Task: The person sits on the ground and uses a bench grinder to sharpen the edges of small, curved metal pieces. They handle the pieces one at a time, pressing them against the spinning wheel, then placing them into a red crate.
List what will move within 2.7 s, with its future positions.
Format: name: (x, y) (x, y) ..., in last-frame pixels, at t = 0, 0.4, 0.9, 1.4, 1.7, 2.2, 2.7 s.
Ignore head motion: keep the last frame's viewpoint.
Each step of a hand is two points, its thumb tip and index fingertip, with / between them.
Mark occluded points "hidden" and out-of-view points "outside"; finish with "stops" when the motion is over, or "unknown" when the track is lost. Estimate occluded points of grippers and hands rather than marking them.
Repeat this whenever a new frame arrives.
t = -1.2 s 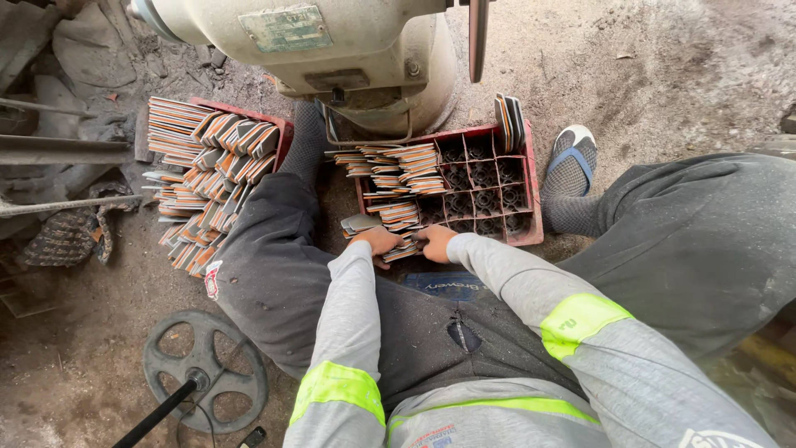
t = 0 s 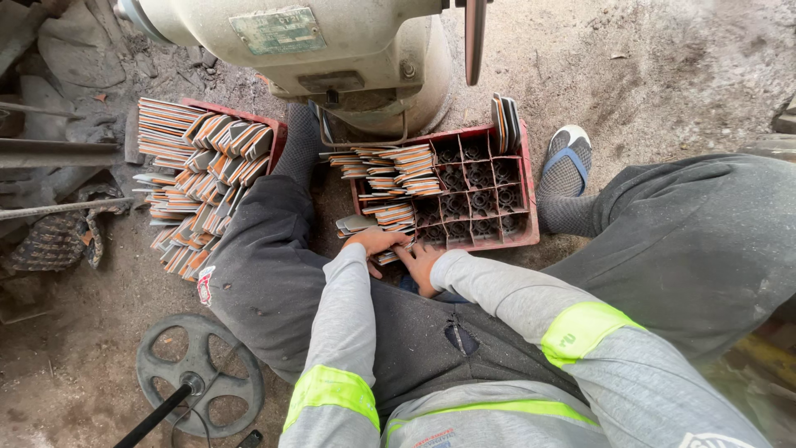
left hand: (419, 233)/(397, 243) (409, 230)/(397, 239) (402, 239)/(397, 244) (424, 254)/(390, 238) (408, 240)/(392, 239) (392, 238)/(378, 234) (385, 264)/(377, 240)
right hand: (418, 305)/(388, 240) (413, 288)/(386, 234) (411, 280)/(393, 219) (410, 257)/(386, 229) (410, 250)/(387, 237) (415, 254)/(398, 229) (433, 247)/(431, 233)

